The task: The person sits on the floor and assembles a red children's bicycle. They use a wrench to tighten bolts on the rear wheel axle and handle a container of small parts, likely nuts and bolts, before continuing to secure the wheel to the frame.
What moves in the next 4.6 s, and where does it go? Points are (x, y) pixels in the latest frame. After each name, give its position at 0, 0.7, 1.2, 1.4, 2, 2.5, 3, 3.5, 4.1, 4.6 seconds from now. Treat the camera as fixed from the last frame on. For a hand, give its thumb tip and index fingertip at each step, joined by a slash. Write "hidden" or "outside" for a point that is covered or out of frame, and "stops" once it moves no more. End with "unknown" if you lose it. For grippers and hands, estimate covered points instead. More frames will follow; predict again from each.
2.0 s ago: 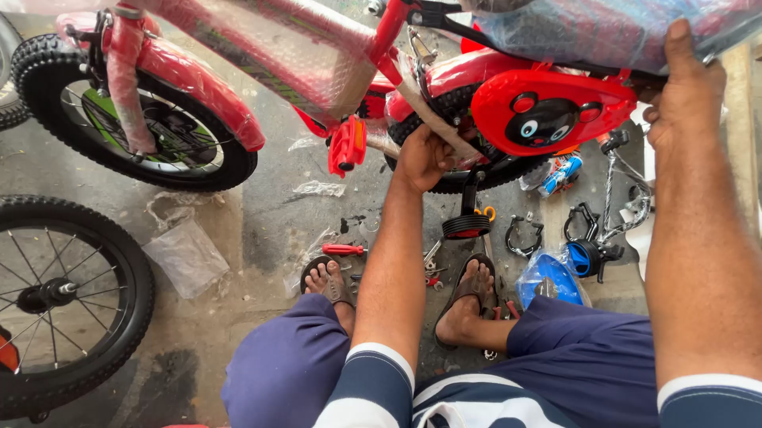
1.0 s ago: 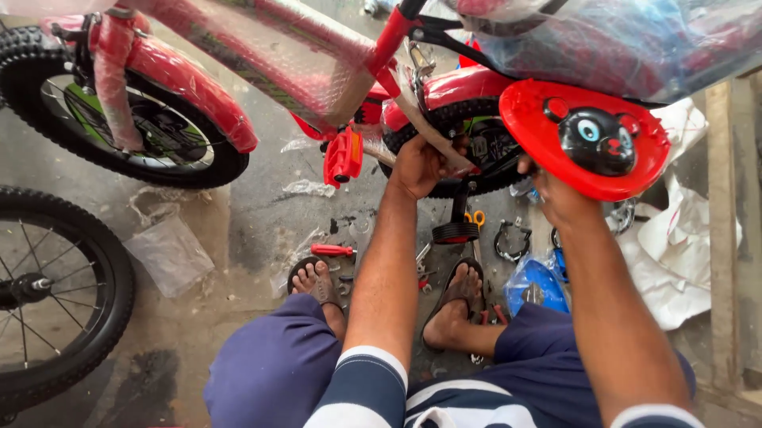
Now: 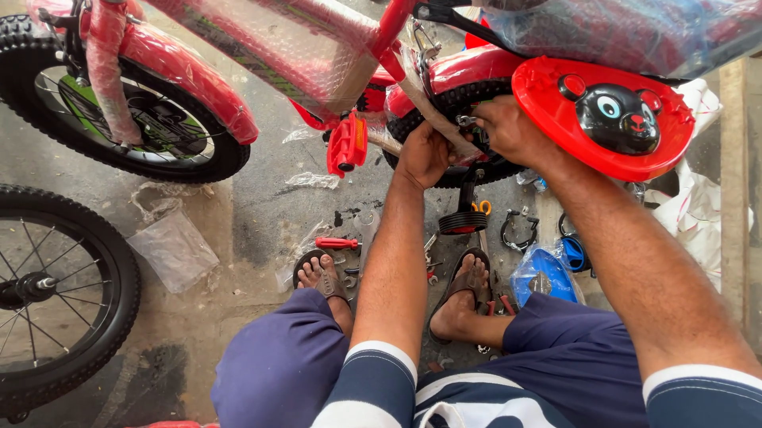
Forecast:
red children's bicycle: (351, 71) (348, 69) (346, 70) (345, 71) (343, 75) (347, 77) (346, 73) (343, 76) (343, 73) (335, 83)
small silver wrench: (469, 121) (464, 120) (463, 119) (461, 122) (466, 134) (468, 122) hidden hidden (474, 117) (506, 179)
left hand: (437, 119)/(457, 122) (435, 117)/(453, 119) (432, 118)/(449, 119) (431, 119)/(449, 120) (432, 118)/(456, 118) (435, 121)/(454, 120) (432, 118)/(452, 121) (431, 120)/(454, 121) (427, 117)/(450, 121) (420, 131)/(451, 123)
right hand: (479, 122)/(469, 113) (473, 119)/(478, 124) (470, 122)/(471, 122) (472, 125)/(468, 124) (482, 144)/(470, 129) (482, 128)/(480, 120) (475, 131)/(480, 131) (465, 125)/(472, 124) (450, 114)/(466, 123) (531, 151)/(518, 157)

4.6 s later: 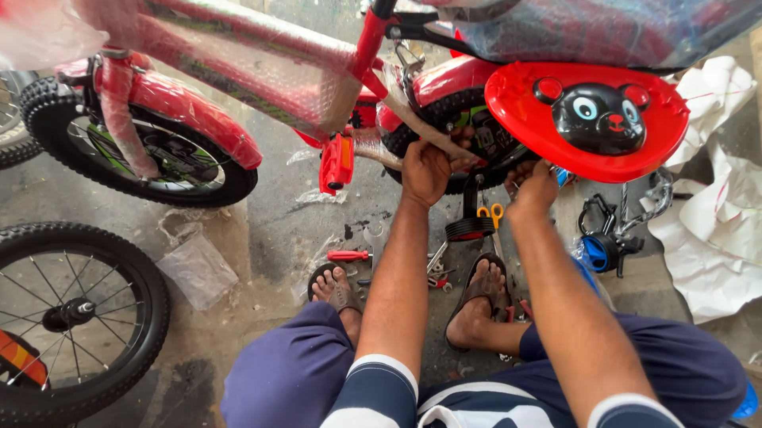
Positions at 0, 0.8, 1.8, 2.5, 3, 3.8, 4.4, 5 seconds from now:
red children's bicycle: (338, 95) (338, 92) (346, 102) (351, 104) (359, 117) (362, 125) (343, 122) (337, 124)
small silver wrench: (519, 182) (540, 175) (539, 206) (469, 151) (455, 148) (470, 155) hidden hidden
left hand: (426, 138)/(457, 129) (453, 125)/(470, 133) (426, 133)/(459, 140) (437, 150)/(452, 148) (424, 149)/(449, 146) (438, 157)/(442, 159) (421, 203)/(416, 191) (404, 198)/(403, 196)
right hand: (545, 152)/(531, 158) (564, 143)/(551, 143) (550, 156)/(543, 163) (468, 158)/(473, 153) (457, 153)/(457, 148) (450, 158)/(447, 166) (435, 152)/(437, 154) (427, 157)/(437, 156)

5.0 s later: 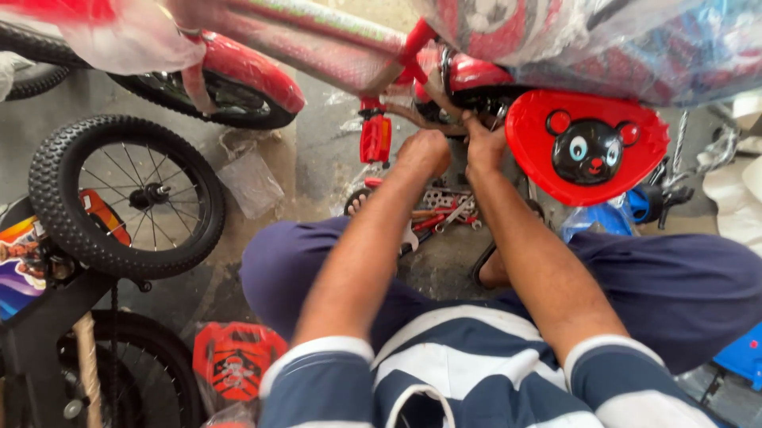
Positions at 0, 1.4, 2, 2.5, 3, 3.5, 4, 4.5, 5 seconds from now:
left hand: (436, 154)/(436, 151) (463, 111)/(472, 120) stops

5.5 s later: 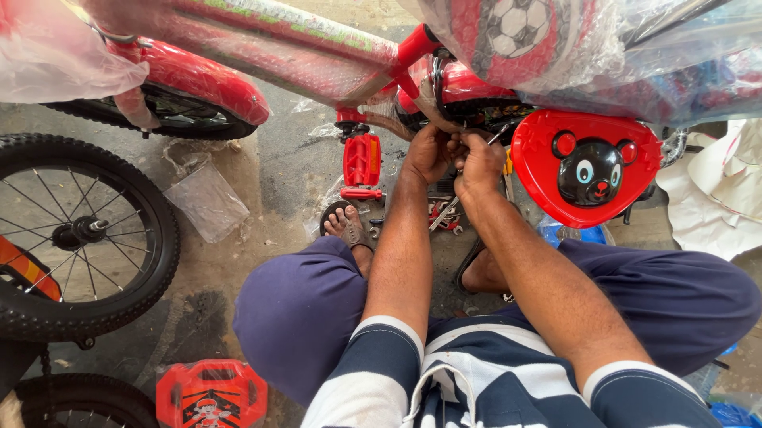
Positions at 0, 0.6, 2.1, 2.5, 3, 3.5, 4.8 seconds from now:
red children's bicycle: (371, 81) (372, 88) (432, 213) stops
small silver wrench: (497, 136) (501, 128) (435, 270) stops
small black bracket with bolt: hidden hidden (416, 197) (419, 199) (448, 206) (439, 217) (448, 224)
left hand: (446, 117)/(456, 128) (443, 121)/(457, 125) (426, 208)/(423, 184) (432, 212)/(429, 184) (443, 222)/(441, 198) (447, 233)/(448, 209) (448, 238)/(451, 211)
right hand: (465, 135)/(463, 134) (482, 111)/(492, 102) (443, 244)/(435, 238) (441, 240)/(437, 236) (462, 213)/(463, 206) (455, 220)/(453, 216) (466, 237)/(466, 229)

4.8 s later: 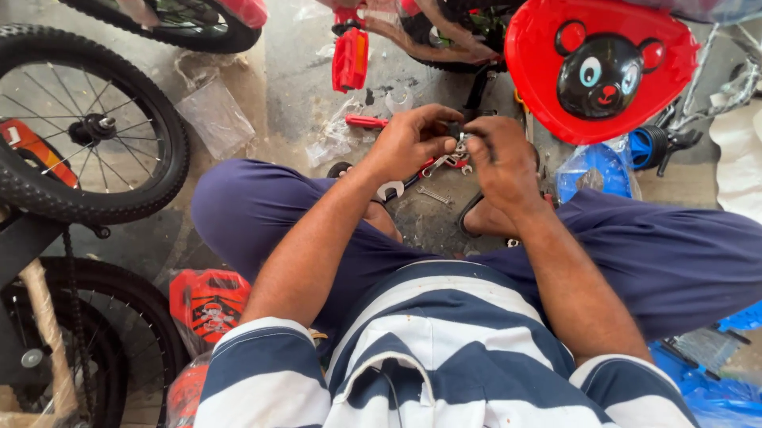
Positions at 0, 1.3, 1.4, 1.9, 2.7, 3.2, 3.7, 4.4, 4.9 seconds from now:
small silver wrench: (433, 196) hidden hidden hidden (464, 135) (463, 138) (468, 132) (468, 133) (476, 137)
small black bracket with bolt: (454, 131) (433, 110) (432, 104) (444, 113) (457, 125) (456, 131) (461, 123) (459, 129) (450, 117)
left hand: (452, 148)/(459, 119) (438, 124)/(438, 95) (440, 120)/(437, 86) (442, 98)/(452, 104) (457, 109)/(459, 104) (455, 116)/(465, 124) (461, 110)/(469, 111) (459, 110)/(469, 120) (446, 101)/(458, 105)
right hand: (471, 146)/(472, 135) (432, 205)/(433, 205) (425, 201)/(425, 198) (428, 160)/(427, 155) (469, 135)/(461, 147) (470, 140)/(466, 149) (475, 134)/(463, 152) (471, 137)/(463, 148) (460, 148)/(458, 154)

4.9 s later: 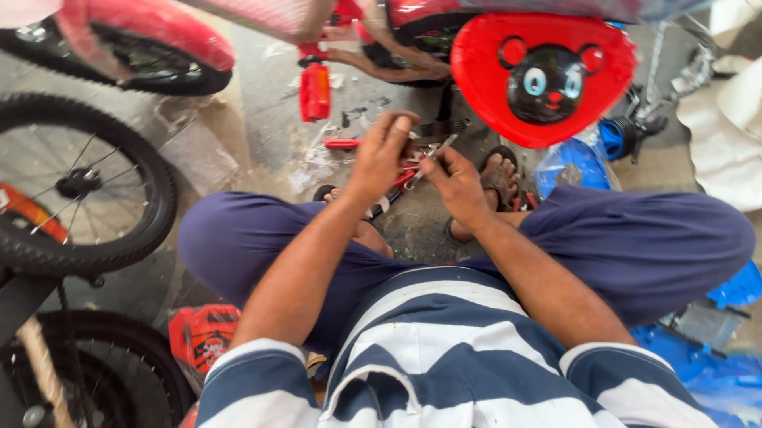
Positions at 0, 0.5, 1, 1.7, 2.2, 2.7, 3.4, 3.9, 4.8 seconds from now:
small silver wrench: (442, 149) (458, 137) (457, 131) hidden hidden hidden hidden hidden hidden
small black bracket with bolt: (411, 133) (427, 139) (416, 141) hidden hidden hidden hidden hidden hidden
round tan container of small parts: hidden hidden hidden (279, 411) (309, 349) (272, 304) (277, 294) stops
dark flat piece with green end: hidden hidden hidden (285, 413) (305, 362) (259, 321) (237, 339) (321, 344) (285, 349)
small yellow packet: hidden hidden hidden hidden hidden hidden hidden (298, 285) (281, 299)
left hand: (404, 119)/(418, 120) (430, 149)/(431, 129) (417, 152)/(424, 125) (199, 369)/(180, 371) (296, 342)/(299, 335) (252, 307)/(255, 299) (275, 320)/(254, 307) (335, 326)/(322, 324) (277, 313)/(268, 312)
right hand: (425, 162)/(424, 168) (436, 151)/(432, 140) (438, 141)/(440, 132) (410, 183)/(407, 162) (405, 159)/(412, 148) (412, 163)/(420, 154) (407, 161)/(416, 150) (407, 159)/(419, 151) (400, 165)/(413, 158)

